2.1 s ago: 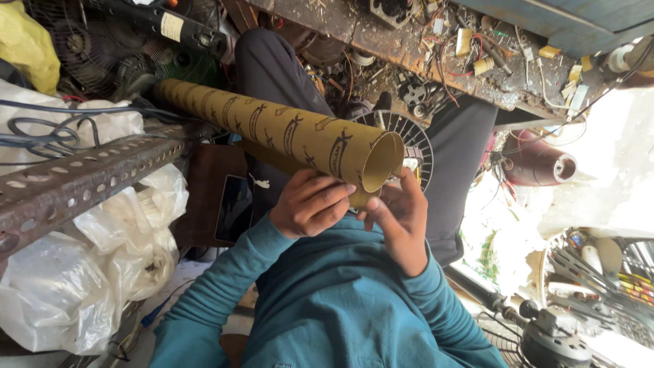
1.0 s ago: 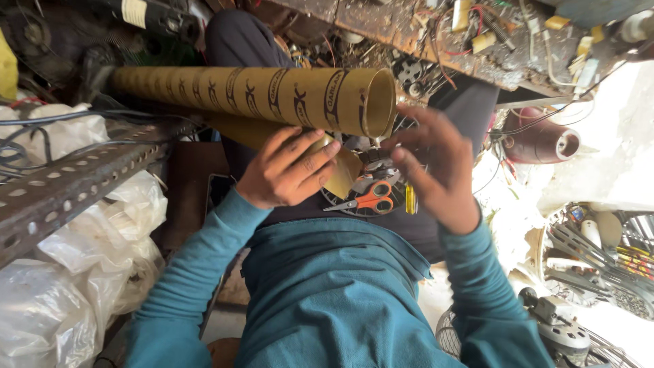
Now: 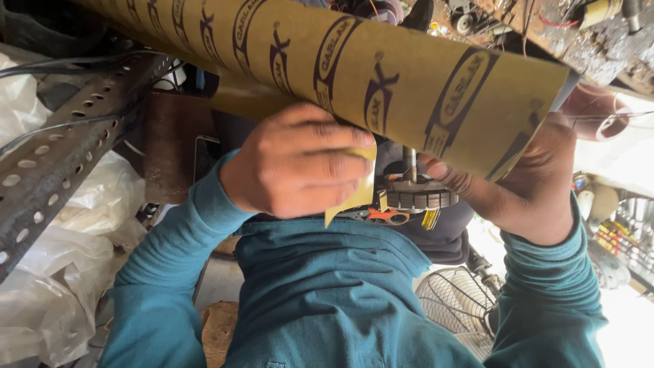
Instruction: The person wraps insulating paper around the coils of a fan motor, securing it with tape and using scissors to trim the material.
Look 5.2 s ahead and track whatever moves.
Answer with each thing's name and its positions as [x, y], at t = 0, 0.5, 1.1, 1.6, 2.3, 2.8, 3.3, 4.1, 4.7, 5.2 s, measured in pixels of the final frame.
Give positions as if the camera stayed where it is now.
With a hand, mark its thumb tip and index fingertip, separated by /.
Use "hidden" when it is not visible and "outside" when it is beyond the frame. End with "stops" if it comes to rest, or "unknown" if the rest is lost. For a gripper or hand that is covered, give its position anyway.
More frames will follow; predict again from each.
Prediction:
roll of tan printed insulating paper: [317, 61] [328, 59] [330, 59] [328, 62] [278, 58] [287, 51] [306, 52] [309, 45] [299, 51] [305, 56]
orange-handled scissors: [378, 216] [378, 216] [378, 216] [378, 216] [378, 216] [378, 216] [378, 216] [375, 202] [506, 247] [436, 176]
left hand: [351, 186]/[347, 182] [359, 183]/[353, 179] [353, 184]/[349, 181] [352, 186]/[353, 179] [340, 194]/[348, 184] [339, 187]/[347, 176] [351, 174]/[352, 173] [349, 172]/[354, 168] [351, 186]/[354, 177] [352, 189]/[349, 185]
right hand: [431, 166]/[439, 154] [442, 167]/[453, 151] [443, 169]/[454, 149] [441, 169]/[453, 150] outside [567, 48]/[580, 40] [582, 60]/[587, 52] [411, 228]/[393, 194] [506, 261]/[486, 236] [495, 179]/[455, 161]

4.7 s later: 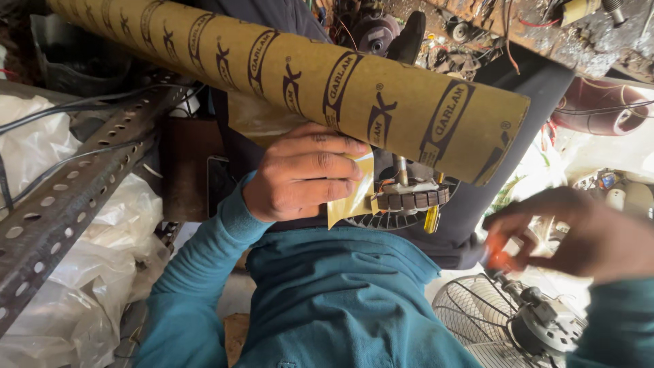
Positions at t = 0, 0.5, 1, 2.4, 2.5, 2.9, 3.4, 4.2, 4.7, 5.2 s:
roll of tan printed insulating paper: [291, 77] [297, 81] [299, 81] [297, 87] [287, 87] [301, 125] [235, 216] [269, 242] [265, 244] [263, 265]
orange-handled scissors: [498, 248] [428, 185] [429, 187] [430, 186] [427, 188] [426, 237] [362, 249] [348, 255] [346, 259] [344, 262]
left hand: [344, 194]/[346, 185] [344, 196]/[341, 193] [341, 193]/[338, 192] [342, 201]/[336, 200] [342, 200]/[336, 200] [321, 245]/[311, 237] [270, 309]/[256, 283] [276, 315]/[260, 284] [277, 322]/[263, 283] [272, 335]/[262, 299]
right hand: [499, 263]/[477, 239] [484, 184]/[446, 169] [461, 159]/[443, 172] [460, 145]/[440, 159] [488, 166]/[454, 162] [467, 219]/[430, 190] [377, 271]/[354, 244] [364, 283]/[337, 247] [361, 291]/[334, 250] [362, 294]/[332, 250]

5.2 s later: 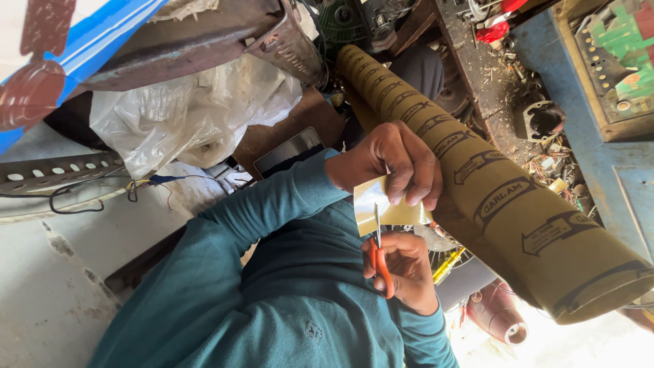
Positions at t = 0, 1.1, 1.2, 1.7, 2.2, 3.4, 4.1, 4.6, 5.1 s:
roll of tan printed insulating paper: [460, 164] [467, 170] [468, 163] [465, 168] [453, 169] [434, 158] [426, 113] [425, 107] [423, 102]
orange-handled scissors: [379, 254] [390, 251] [390, 248] [388, 249] [385, 244] [393, 215] [405, 240] [440, 279] [462, 301]
small strip of insulating paper: hidden [379, 218] [379, 212] [383, 215] [388, 212] hidden hidden [428, 151] [431, 144]
left hand: [401, 213]/[383, 201] [410, 217]/[394, 207] [411, 214]/[395, 206] [410, 224]/[395, 210] [410, 226]/[393, 210] [413, 194]/[417, 182] [430, 186]/[440, 183] [424, 158]/[421, 145] [428, 150]/[425, 146]
right hand: [377, 284]/[369, 244] [391, 285]/[390, 241] [394, 281]/[394, 238] [397, 277]/[396, 232] [393, 273]/[388, 234] [400, 248]/[394, 215] [403, 262]/[403, 237] [438, 301]/[435, 271] [456, 310]/[463, 288]

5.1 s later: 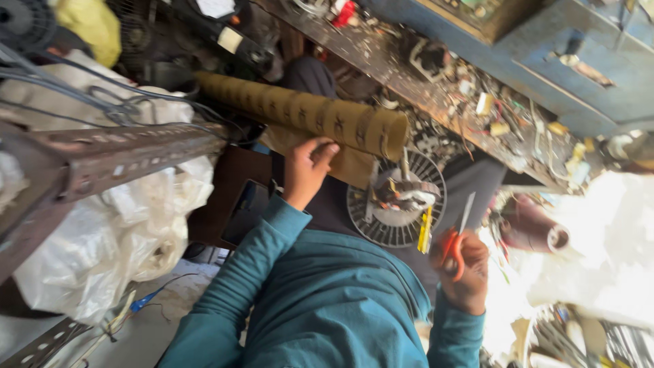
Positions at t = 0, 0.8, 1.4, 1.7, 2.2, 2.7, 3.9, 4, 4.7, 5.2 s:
roll of tan printed insulating paper: [307, 114] [310, 95] stops
orange-handled scissors: [456, 243] [433, 200] [437, 191] stops
small strip of insulating paper: [333, 144] [318, 136] [367, 215] [412, 242] [414, 236] [412, 241] [409, 200] [408, 199] stops
left hand: [338, 147]/[335, 145] [302, 122]/[310, 123] [376, 204]/[372, 207] [410, 253]/[407, 242] [410, 244]/[407, 236] [408, 241]/[406, 233] [400, 207]/[399, 173] stops
right hand: [446, 260]/[443, 235] [430, 212]/[437, 207] [409, 247]/[415, 227] [400, 252]/[412, 238] [409, 253]/[416, 245] [406, 250]/[419, 237] [419, 205]/[428, 203] [418, 205]/[427, 203] [416, 202]/[425, 204] [415, 199]/[423, 198]

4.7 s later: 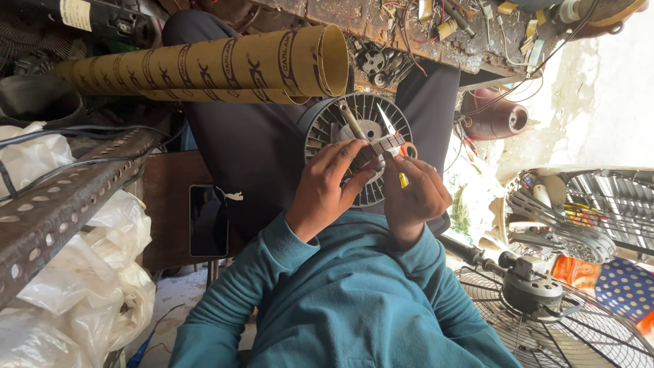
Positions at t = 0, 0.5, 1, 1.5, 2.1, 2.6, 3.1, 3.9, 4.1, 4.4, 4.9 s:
small strip of insulating paper: [378, 156] [378, 153] [375, 150] [378, 148] [398, 142] [403, 143] [412, 148] [404, 145] [401, 145] [396, 147] [391, 148]
fan motor stator with shaft: [375, 150] [376, 148] [375, 147] [381, 150] [389, 149] [394, 149] [399, 154] [392, 151] [390, 151] [392, 152] [384, 153]
left hand: [371, 172]/[363, 138] [371, 171]/[362, 136] [369, 168]/[362, 138] [387, 165]/[370, 125] [396, 153]/[379, 118] [401, 150]/[395, 114] [411, 142]/[404, 137] [401, 152]/[393, 118] [399, 153]/[391, 116] [400, 155]/[381, 114] [395, 155]/[382, 121]
right hand: [389, 156]/[400, 157] [388, 155]/[397, 152] [384, 153]/[392, 148] [398, 161]/[411, 134] [404, 153]/[411, 140] [408, 151]/[416, 140] [409, 158]/[417, 142] [408, 153]/[413, 142] [406, 155]/[411, 142] [412, 156]/[414, 135] [402, 156]/[400, 141]

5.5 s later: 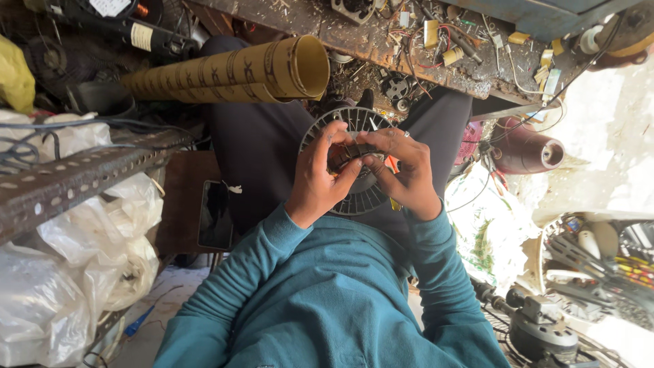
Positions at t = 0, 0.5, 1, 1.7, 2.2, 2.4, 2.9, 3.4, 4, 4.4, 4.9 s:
yellow tester screwdriver: [394, 201] [394, 201] [394, 201] [394, 201] [394, 201] [394, 201] [390, 190] [397, 209] [530, 186] [390, 201] [385, 198]
fan motor stator with shaft: [355, 154] [349, 155] [348, 155] [352, 157] [360, 160] [366, 157] [363, 155] [372, 175] [366, 180] [365, 169] [372, 165]
left hand: [359, 158]/[345, 123] [358, 158]/[340, 120] [358, 160]/[350, 127] [347, 158]/[355, 140] [355, 160]/[356, 152] [355, 161]/[359, 154] [363, 155]/[360, 148] [370, 162]/[370, 156] [368, 179]/[373, 159] [362, 166]/[363, 153] [362, 162]/[368, 154]
right hand: [364, 158]/[360, 141] [365, 154]/[363, 142] [367, 158]/[367, 143] [370, 153]/[365, 143] [366, 153]/[365, 143] [376, 159]/[375, 145] [389, 207]/[400, 180] [424, 224]/[413, 213] [533, 215]/[530, 178] [397, 218]/[399, 191] [386, 213]/[389, 188]

